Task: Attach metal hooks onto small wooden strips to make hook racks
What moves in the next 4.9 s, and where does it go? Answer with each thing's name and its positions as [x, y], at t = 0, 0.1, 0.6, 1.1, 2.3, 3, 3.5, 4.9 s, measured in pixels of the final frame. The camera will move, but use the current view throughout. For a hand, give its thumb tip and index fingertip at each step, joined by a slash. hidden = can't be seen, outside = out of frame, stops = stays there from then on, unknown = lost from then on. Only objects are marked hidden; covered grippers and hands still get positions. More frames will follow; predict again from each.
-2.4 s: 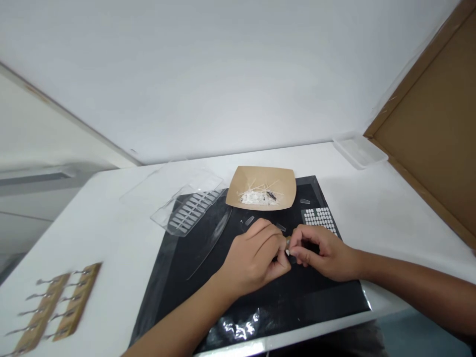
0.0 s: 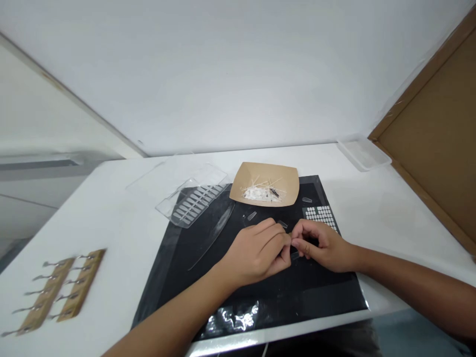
left hand: [285, 242]/[287, 251] [285, 242]/[287, 251] [284, 242]/[287, 250] [285, 246]/[287, 251] [287, 252]/[288, 251] [287, 256]/[287, 254] stops
right hand: [292, 245]/[294, 246] [292, 246]/[294, 247] [291, 246]/[294, 247] [291, 251]/[295, 249] [292, 253]/[299, 252] [293, 255]/[304, 254] stops

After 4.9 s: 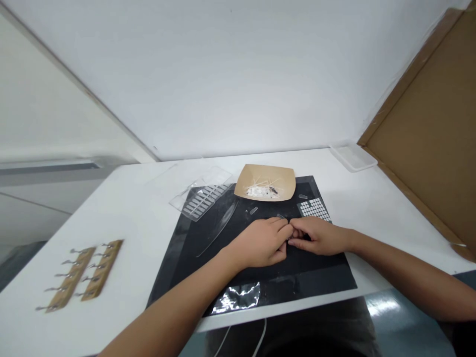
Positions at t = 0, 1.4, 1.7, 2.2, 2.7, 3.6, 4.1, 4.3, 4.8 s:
right hand: [290, 245]/[300, 240] [291, 244]/[300, 240] [291, 244]/[299, 240] [291, 244]/[300, 240] [292, 244]/[299, 240] [295, 238]/[298, 236] stops

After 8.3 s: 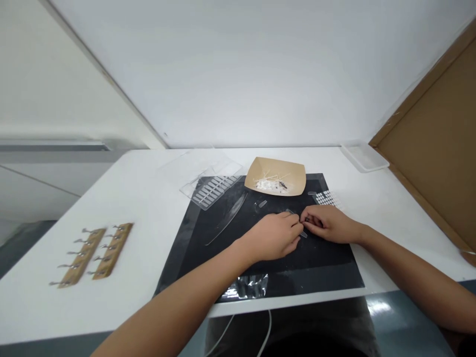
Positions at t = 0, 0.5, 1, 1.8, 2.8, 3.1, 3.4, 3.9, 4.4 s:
left hand: [298, 240]/[295, 235] [298, 240]/[295, 236] [298, 240]/[296, 236] [297, 237]/[294, 231] [289, 237]/[288, 232] [289, 233]/[291, 224] [289, 232]/[291, 222] [289, 229]/[289, 224] [285, 230]/[291, 222]
right hand: [306, 226]/[304, 225] [307, 226]/[304, 226] [307, 225]/[304, 225] [308, 216]/[304, 215] [309, 223]/[303, 223] stops

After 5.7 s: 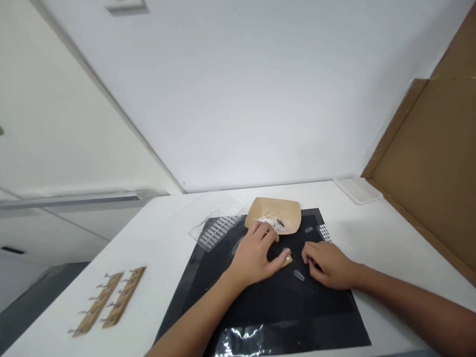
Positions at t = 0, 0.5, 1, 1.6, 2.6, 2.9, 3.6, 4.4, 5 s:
wooden strip with metal pegs: [277, 265] [277, 265] [277, 265] [276, 265] [285, 262] [284, 262] [283, 263] [284, 265] [288, 262]
small white adhesive dot: hidden hidden hidden [307, 255] hidden hidden hidden [291, 255] hidden
left hand: [286, 246]/[278, 243] [278, 330]/[281, 314] unknown
right hand: [313, 265]/[307, 264] [318, 267]/[307, 262] [312, 262]/[308, 259] [312, 256]/[307, 255] [303, 259]/[291, 247] [299, 258]/[292, 245] [307, 249]/[307, 252] [293, 256]/[293, 258] [292, 257]/[294, 259]

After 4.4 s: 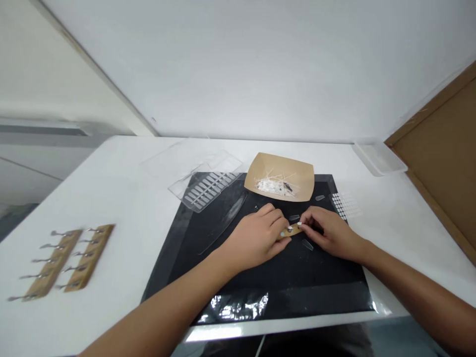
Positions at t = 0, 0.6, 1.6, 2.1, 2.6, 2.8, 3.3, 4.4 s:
clear plastic nail tip: [308, 245] [308, 245] [308, 245] [308, 245] [308, 245] [308, 245] hidden [306, 224]
small white adhesive dot: [299, 224] hidden [290, 227] [289, 229] [274, 209] [270, 205] [276, 213] [289, 239]
left hand: [289, 237]/[283, 233] [289, 237]/[282, 233] [293, 232]/[285, 231] [292, 230]/[288, 233] [277, 213]/[277, 213] [273, 209]/[273, 210] [278, 217]/[278, 217] [289, 238]/[288, 236]
right hand: [302, 225]/[302, 228] [301, 227]/[302, 229] [299, 226]/[299, 226] [300, 230]/[297, 224] [305, 232]/[302, 220] [307, 243]/[308, 228] [302, 254]/[306, 243] [311, 224]/[309, 225]

